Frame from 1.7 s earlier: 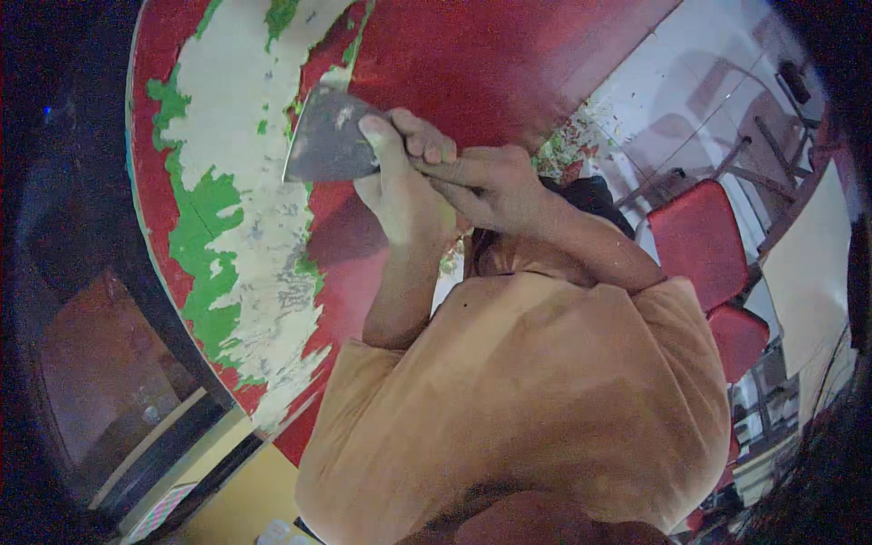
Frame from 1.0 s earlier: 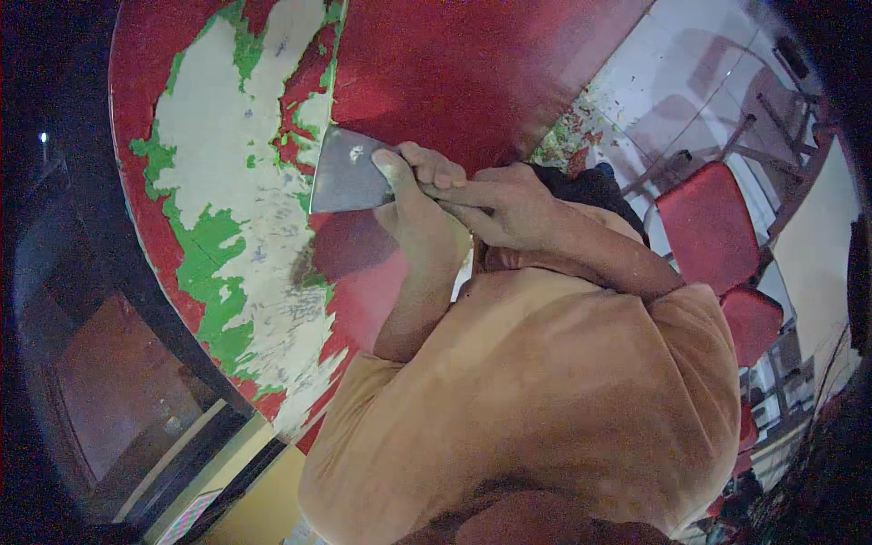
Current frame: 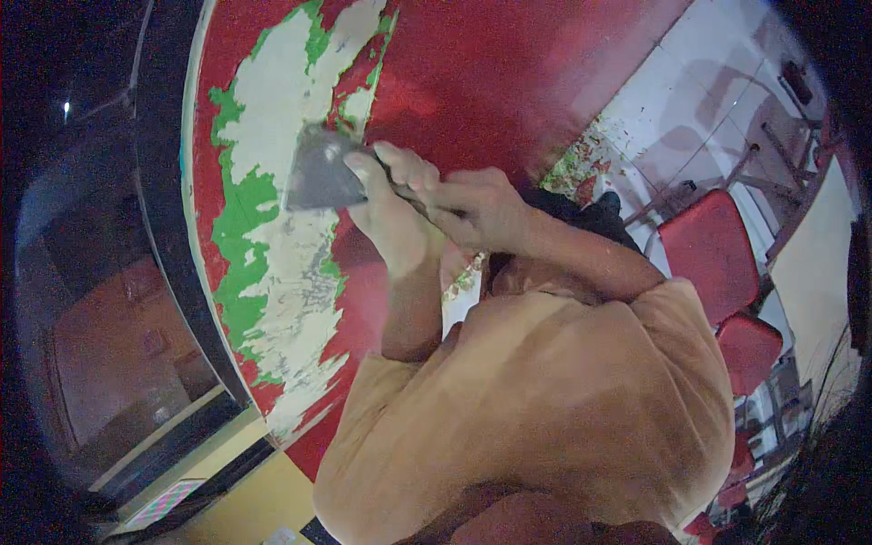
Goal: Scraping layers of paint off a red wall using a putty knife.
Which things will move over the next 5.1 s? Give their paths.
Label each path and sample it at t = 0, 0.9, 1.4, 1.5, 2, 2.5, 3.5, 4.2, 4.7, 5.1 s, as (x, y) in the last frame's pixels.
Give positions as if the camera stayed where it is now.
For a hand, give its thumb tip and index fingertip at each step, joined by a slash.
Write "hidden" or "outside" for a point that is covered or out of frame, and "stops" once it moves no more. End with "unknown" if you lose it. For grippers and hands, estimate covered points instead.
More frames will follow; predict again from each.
wide metal putty knife: (360, 174) (371, 134) (396, 130) (395, 118) (395, 73) outside (311, 208) (337, 237) (382, 240) (386, 294)
left hand: (360, 160)/(394, 173) (377, 129)/(412, 150) (405, 116)/(435, 135) (403, 109)/(433, 128) (410, 61)/(443, 82) (517, 22)/outside (279, 360)/(257, 382) (290, 361)/(267, 377) (343, 327)/(327, 325) (348, 338)/(327, 334)
right hand: (435, 220)/(414, 200) (428, 198)/(416, 175) (448, 191)/(437, 167) (446, 185)/(435, 162) (446, 145)/(433, 119) (556, 29)/outside (326, 219)/(337, 227) (356, 253)/(367, 268) (394, 283)/(406, 241) (389, 320)/(394, 281)

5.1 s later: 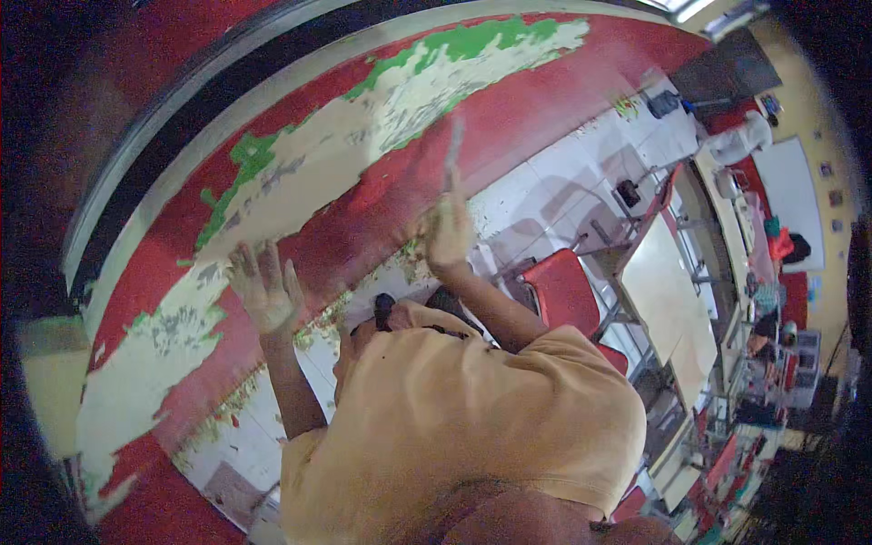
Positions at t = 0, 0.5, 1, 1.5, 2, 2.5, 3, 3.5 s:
wide metal putty knife: (452, 166) (406, 218) (425, 197) (472, 148) (475, 150) (459, 231) (487, 227) (503, 135)
left hand: (285, 264)/(268, 239) (231, 331)/(207, 353) (269, 374)/(253, 388) (301, 352)/(292, 346) (285, 331)/(285, 325) (322, 327)/(325, 324) (354, 287)/(353, 284) (387, 254)/(381, 252)
right hand: (447, 191)/(453, 166) (414, 245)/(415, 237) (421, 222)/(422, 224) (456, 149)/(451, 152) (468, 155)/(459, 158) (445, 240)/(450, 232) (482, 225)/(479, 227) (501, 149)/(488, 145)

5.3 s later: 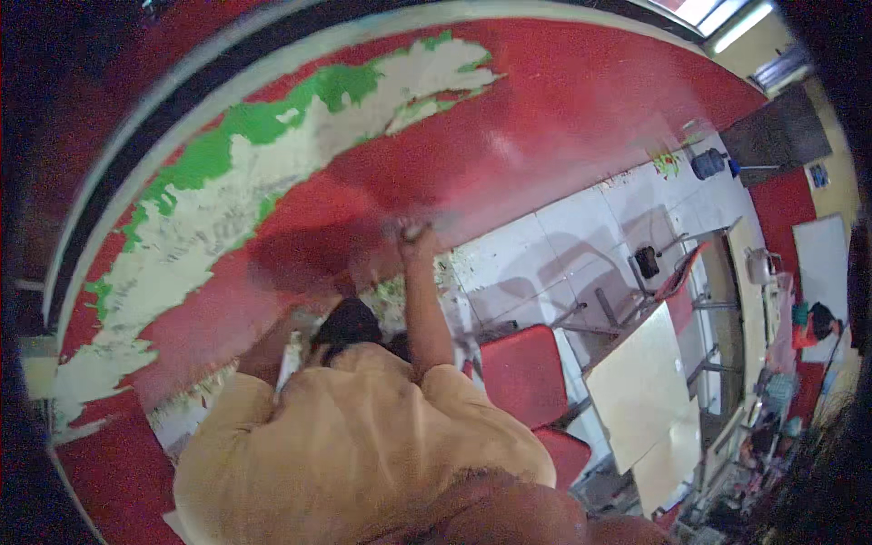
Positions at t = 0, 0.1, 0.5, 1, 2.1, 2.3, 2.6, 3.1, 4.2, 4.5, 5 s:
wide metal putty knife: (425, 226) (440, 258) (454, 302) (382, 199) (358, 189) (356, 172) (364, 165) (364, 159) (384, 155) (376, 158) (376, 146)
left hand: (297, 336)/(296, 326) (318, 319)/(318, 309) (337, 306)/(338, 293) (374, 191)/(406, 188) (374, 168)/(386, 179) (377, 159)/(389, 171) (384, 150)/(393, 165) (381, 146)/(395, 160) (403, 140)/(412, 157) (395, 135)/(409, 152) (395, 129)/(407, 147)
right hand: (433, 223)/(421, 222) (423, 246)/(421, 242) (446, 323)/(453, 315) (388, 247)/(407, 210) (368, 238)/(368, 230) (365, 229)/(367, 224) (363, 223)/(363, 217) (362, 224)/(363, 210) (379, 216)/(374, 207) (371, 219)/(371, 206) (372, 212)/(372, 196)

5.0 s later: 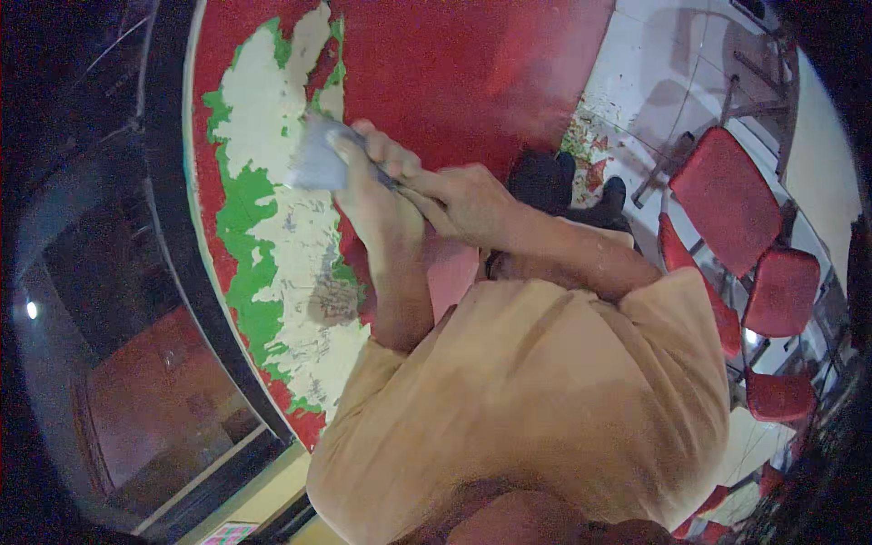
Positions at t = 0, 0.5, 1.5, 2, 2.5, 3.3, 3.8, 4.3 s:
wide metal putty knife: (350, 161) (341, 148) (364, 117) (367, 117) (373, 115) (384, 133) (360, 138) (354, 131)
left hand: (339, 139)/(372, 129) (331, 132)/(364, 123) (358, 94)/(389, 89) (361, 83)/(392, 83) (366, 81)/(397, 79) (373, 114)/(402, 112) (352, 116)/(381, 107) (338, 102)/(370, 97)
right hand: (415, 202)/(404, 187) (408, 197)/(405, 180) (423, 167)/(418, 155) (422, 152)/(419, 146) (432, 154)/(426, 149) (438, 177)/(435, 170) (422, 181)/(420, 171) (418, 172)/(410, 162)

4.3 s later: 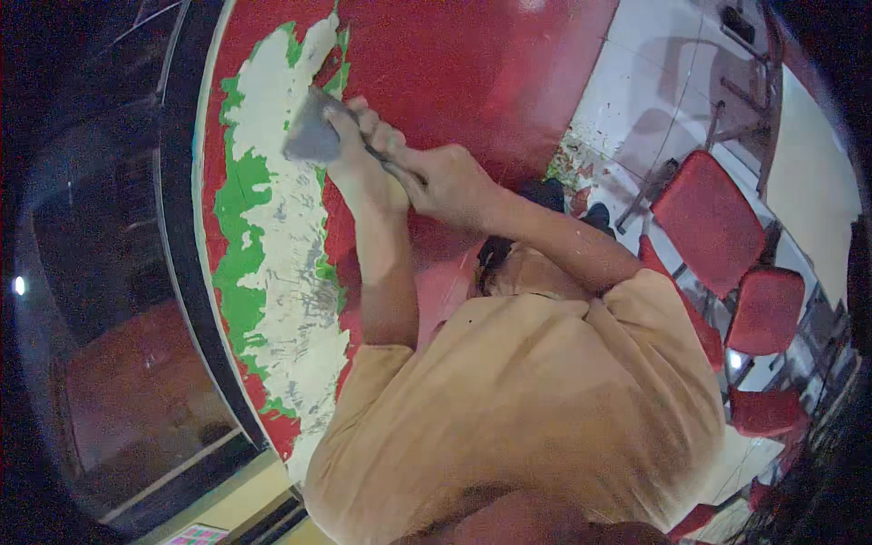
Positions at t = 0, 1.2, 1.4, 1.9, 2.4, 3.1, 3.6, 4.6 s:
wide metal putty knife: (343, 139) (339, 88) (352, 83) (361, 87) (367, 97) (349, 92) (392, 101) (372, 89)
left hand: (330, 111)/(360, 109) (351, 68)/(383, 57) (355, 63)/(389, 58) (349, 58)/(377, 52) (344, 62)/(378, 59) (338, 57)/(367, 56) (380, 62)/(402, 63) (358, 51)/(388, 54)
right hand: (399, 181)/(393, 172) (400, 157)/(389, 120) (423, 137)/(414, 112) (432, 123)/(427, 112) (443, 132)/(428, 114) (443, 129)/(429, 114) (467, 122)/(450, 105) (449, 118)/(440, 112)

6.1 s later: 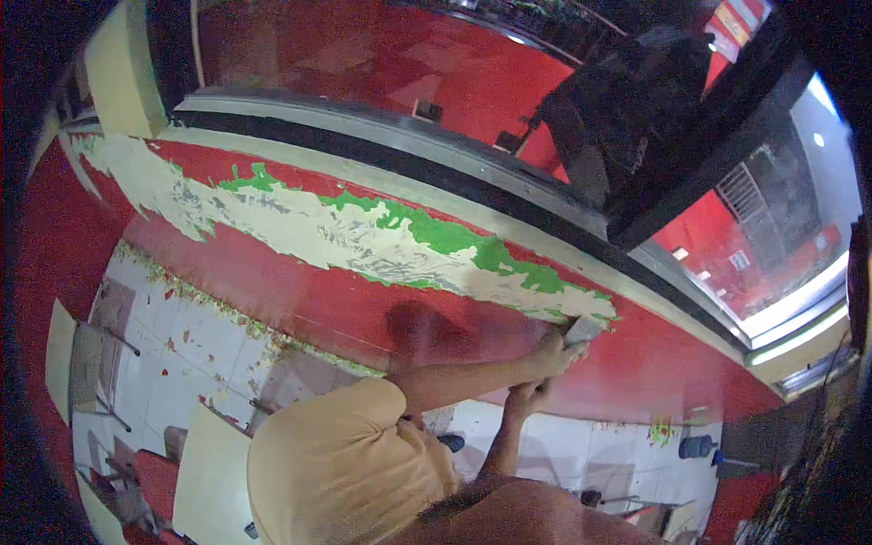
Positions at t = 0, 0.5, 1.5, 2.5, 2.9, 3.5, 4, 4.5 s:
wide metal putty knife: (572, 343) (548, 349) (560, 327) (548, 322) (549, 318) (552, 325) (562, 318) (549, 336)
left hand: (578, 350)/(571, 356) (564, 355)/(559, 362) (583, 334)/(575, 346) (575, 321)/(568, 334) (576, 323)/(569, 337) (581, 328)/(574, 341) (587, 330)/(577, 343) (578, 338)/(569, 350)
right hand: (540, 373)/(535, 365) (519, 378)/(526, 372) (521, 370)/(528, 366) (510, 372)/(522, 361) (510, 374)/(520, 364) (514, 374)/(525, 365) (522, 368)/(534, 358) (519, 375)/(529, 366)

